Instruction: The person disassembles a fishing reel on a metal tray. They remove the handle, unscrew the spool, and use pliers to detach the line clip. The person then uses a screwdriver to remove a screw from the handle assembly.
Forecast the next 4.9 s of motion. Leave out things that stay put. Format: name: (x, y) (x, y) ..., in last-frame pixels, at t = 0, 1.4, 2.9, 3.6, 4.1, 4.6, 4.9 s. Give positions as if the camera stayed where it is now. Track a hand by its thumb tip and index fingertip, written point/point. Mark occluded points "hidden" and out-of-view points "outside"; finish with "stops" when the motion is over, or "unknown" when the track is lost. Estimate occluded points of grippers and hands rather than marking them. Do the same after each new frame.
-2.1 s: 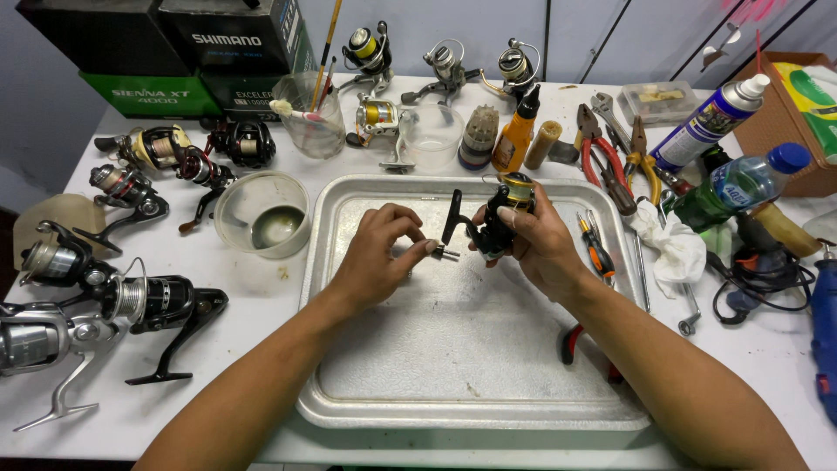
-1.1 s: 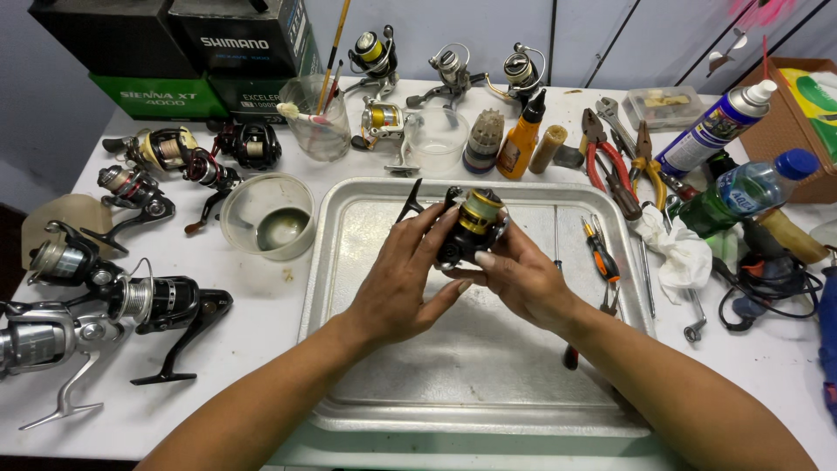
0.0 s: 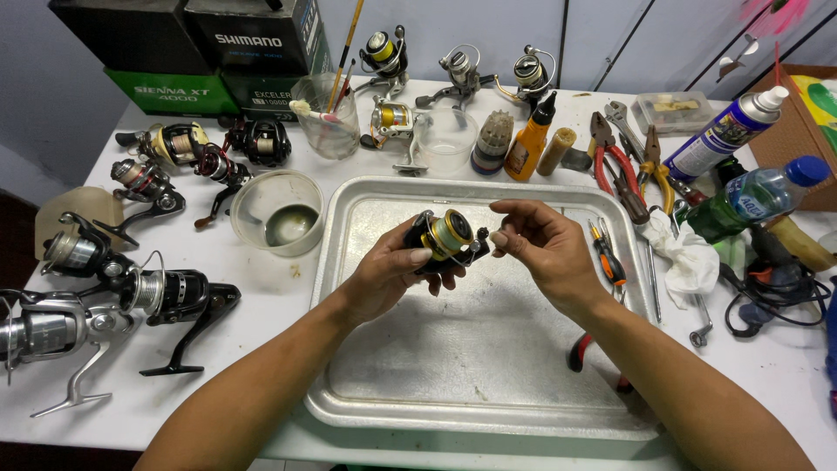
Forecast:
black spinning reel body: (426, 245) (304, 216) (354, 222) (348, 240) (333, 227) (393, 240) (429, 264)
silver crank handle with black grip: hidden (375, 265) (359, 233) stops
small black screw cap: hidden hidden (447, 215) hidden hidden hidden (399, 219)
gold spool with fishing line: (450, 232) (306, 180) (365, 193) (356, 212) (340, 199) (414, 230) (462, 259)
round black drag knob: (459, 226) (310, 166) (371, 183) (359, 205) (345, 191) (421, 224) (477, 257)
left hand: (427, 253)/(454, 233) (276, 213)/(315, 184) (337, 219)/(363, 189) (320, 232)/(355, 198) (305, 224)/(340, 191) (407, 257)/(420, 218) (458, 290)/(466, 238)
right hand: (496, 237)/(497, 207) (386, 236)/(373, 234) (458, 223)/(450, 210) (373, 217)/(384, 206) (387, 223)/(388, 219) (487, 223)/(476, 212) (498, 254)/(492, 244)

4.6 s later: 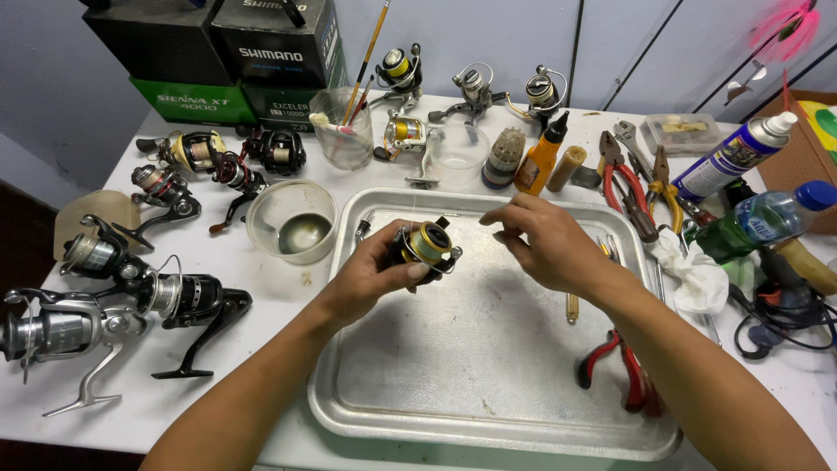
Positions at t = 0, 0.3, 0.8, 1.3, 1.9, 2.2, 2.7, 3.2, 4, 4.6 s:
black spinning reel body: (409, 253) (445, 277) (453, 306) (451, 305) (454, 302) (452, 307) stops
gold spool with fishing line: (430, 243) (478, 273) (487, 308) stops
round black drag knob: (437, 237) (493, 272) (501, 307) stops
left hand: (424, 270)/(435, 231) (474, 304)/(482, 252) (480, 335)/(484, 287) (478, 333)/(483, 291) (483, 330)/(485, 281) (477, 334)/(484, 284) (478, 335)/(484, 298) (478, 333)/(486, 283) (470, 335)/(481, 287) (471, 331)/(482, 284)
right hand: (501, 238)/(490, 226) (514, 269)/(508, 259) (509, 308)/(499, 290) (505, 313)/(498, 299) (511, 311)/(506, 296) (508, 317)/(503, 301) (502, 315)/(508, 335) (512, 319)/(504, 303) (507, 320)/(506, 307) (505, 314)/(506, 303)

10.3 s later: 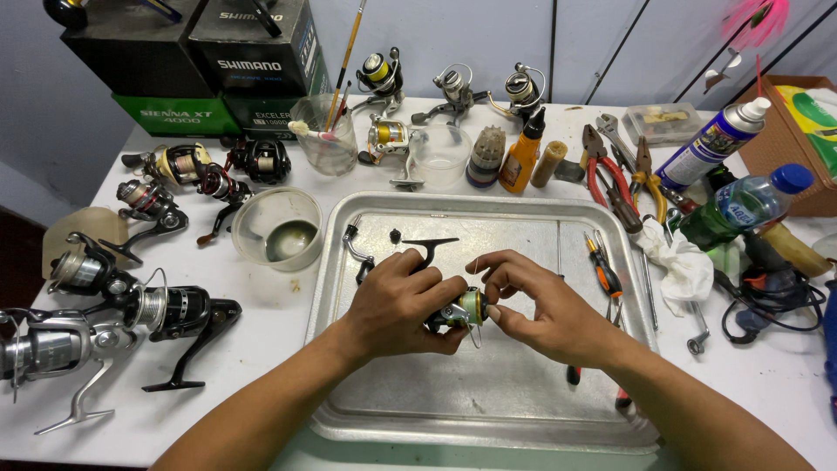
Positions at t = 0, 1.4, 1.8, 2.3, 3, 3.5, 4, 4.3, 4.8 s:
right hand: (488, 312)/(491, 307) (484, 306)/(485, 308) (491, 304)/(490, 294) (493, 306)/(486, 317) (490, 305)/(484, 305) (491, 301)/(493, 312) (492, 299)/(482, 296) (488, 308)/(487, 290) (489, 309)/(480, 306)

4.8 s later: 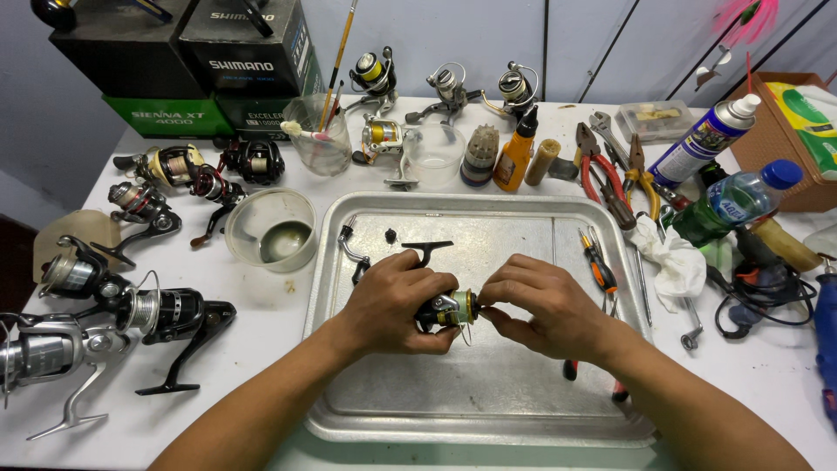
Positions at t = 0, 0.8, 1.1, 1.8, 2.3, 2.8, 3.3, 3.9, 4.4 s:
black spinning reel body: (435, 313) (436, 314) (427, 306) (416, 286) (415, 289) (419, 299) (418, 299) (417, 294) (417, 275)
gold spool with fishing line: (463, 306) (465, 307) (456, 299) (438, 291) (438, 294) (444, 304) (443, 304) (436, 300) (416, 249)
round black drag knob: (477, 306) (479, 306) (488, 298) (521, 280) (513, 278) (506, 281) (502, 283) (500, 281) (516, 233)
left hand: (456, 332)/(458, 289) (458, 331)/(459, 289) (451, 325)/(450, 281) (441, 315)/(444, 266) (441, 317)/(442, 272) (441, 316)/(450, 279) (442, 316)/(451, 279) (443, 315)/(444, 276) (417, 275)/(426, 246)
right hand: (482, 306)/(473, 304) (478, 319)/(476, 291) (494, 310)/(486, 281) (538, 292)/(514, 265) (530, 289)/(505, 264) (520, 296)/(500, 268) (516, 297)/(497, 270) (513, 293)/(490, 266) (517, 249)/(516, 215)

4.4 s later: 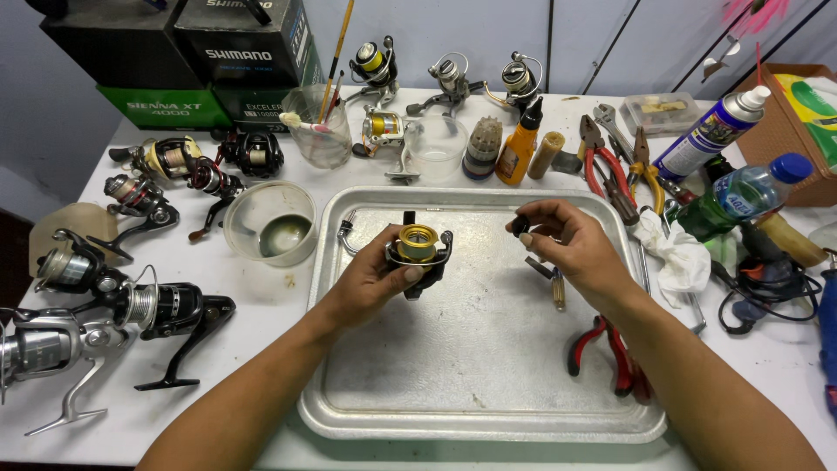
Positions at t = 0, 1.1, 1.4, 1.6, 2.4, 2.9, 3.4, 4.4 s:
black spinning reel body: (418, 270) (412, 279) (413, 267) (421, 269) (434, 285) (435, 285) (434, 284) (427, 276)
gold spool with fishing line: (417, 243) (443, 268) (491, 222) (523, 223) (515, 292) (516, 293) (503, 299) (500, 269)
round black drag knob: (519, 226) (494, 218) stops
left hand: (419, 270)/(428, 240) (443, 296)/(437, 251) (439, 288)/(430, 242) (439, 292)/(435, 243) (447, 310)/(455, 272) (448, 311)/(454, 275) (448, 308)/(453, 271) (446, 299)/(445, 260)
right hand: (520, 243)/(519, 208) (444, 283)/(432, 244) (505, 220)/(490, 205) (546, 201)/(511, 212) (511, 262)/(484, 293) (510, 263)/(486, 294) (508, 276)/(477, 282) (511, 257)/(492, 241)

